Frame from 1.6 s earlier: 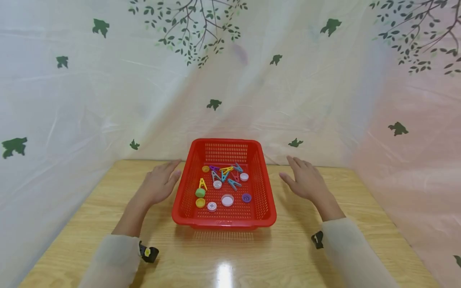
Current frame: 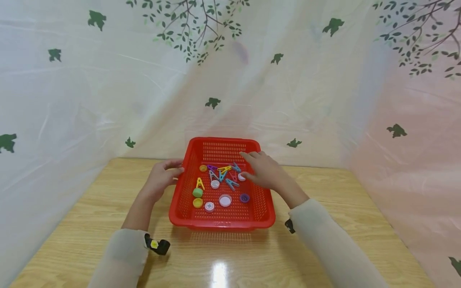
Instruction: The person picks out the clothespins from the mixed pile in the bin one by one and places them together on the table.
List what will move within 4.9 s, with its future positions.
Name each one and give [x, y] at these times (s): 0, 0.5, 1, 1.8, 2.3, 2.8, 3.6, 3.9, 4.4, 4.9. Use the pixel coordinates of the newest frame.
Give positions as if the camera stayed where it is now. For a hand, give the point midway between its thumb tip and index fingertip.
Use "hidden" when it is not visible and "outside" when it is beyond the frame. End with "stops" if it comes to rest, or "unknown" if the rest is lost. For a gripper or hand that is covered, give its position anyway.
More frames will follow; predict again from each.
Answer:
right hand: [242, 165] [236, 170] [231, 174] [230, 181] [230, 186] [229, 188] [229, 192] [231, 195] [229, 191] [227, 193]

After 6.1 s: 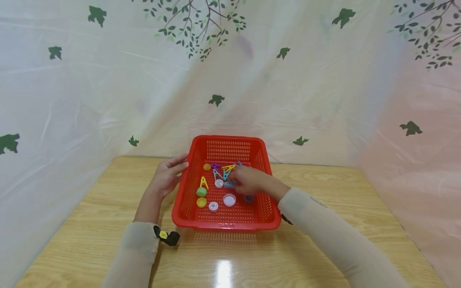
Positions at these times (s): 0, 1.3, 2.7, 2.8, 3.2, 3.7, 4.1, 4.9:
light blue clothespin: [230, 185] [245, 167] [269, 158] [271, 158] [280, 159] [291, 163] [297, 166] [310, 173]
right hand: [231, 188] [247, 170] [268, 162] [270, 161] [281, 160] [292, 165] [299, 169] [310, 176]

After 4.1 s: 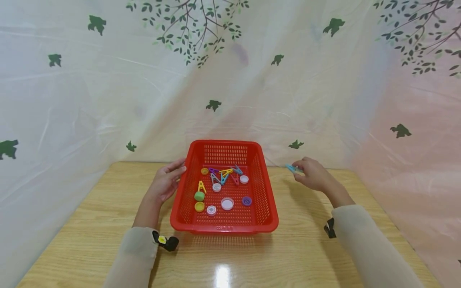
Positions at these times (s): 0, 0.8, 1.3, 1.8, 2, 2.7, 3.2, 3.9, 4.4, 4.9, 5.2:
light blue clothespin: [293, 169] [305, 176] [314, 178] [324, 180] [327, 181] [331, 181] stops
right hand: [295, 171] [305, 178] [315, 180] [325, 182] [329, 183] [333, 183] [334, 183] [337, 178] [331, 166] [320, 153] [312, 147]

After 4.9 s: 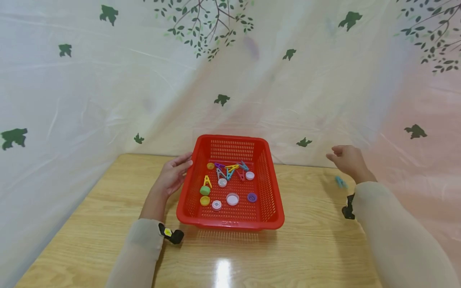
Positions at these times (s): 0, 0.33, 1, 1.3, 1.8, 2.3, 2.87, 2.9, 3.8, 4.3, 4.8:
right hand: [330, 152] [321, 146] [305, 141] [298, 140] [287, 137] [273, 135] [254, 135] [253, 135] [231, 145] [228, 154] [223, 159]

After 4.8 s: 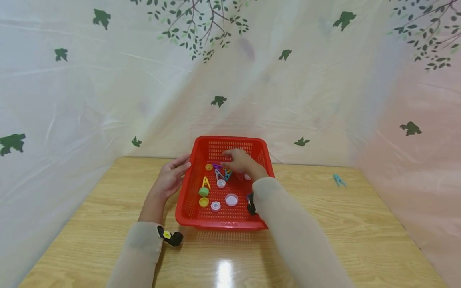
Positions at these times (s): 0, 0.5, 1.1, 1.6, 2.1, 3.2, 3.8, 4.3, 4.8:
right hand: [221, 160] [220, 168] [220, 176] [218, 181] [217, 179] [217, 183] [218, 178] [222, 178] [224, 178]

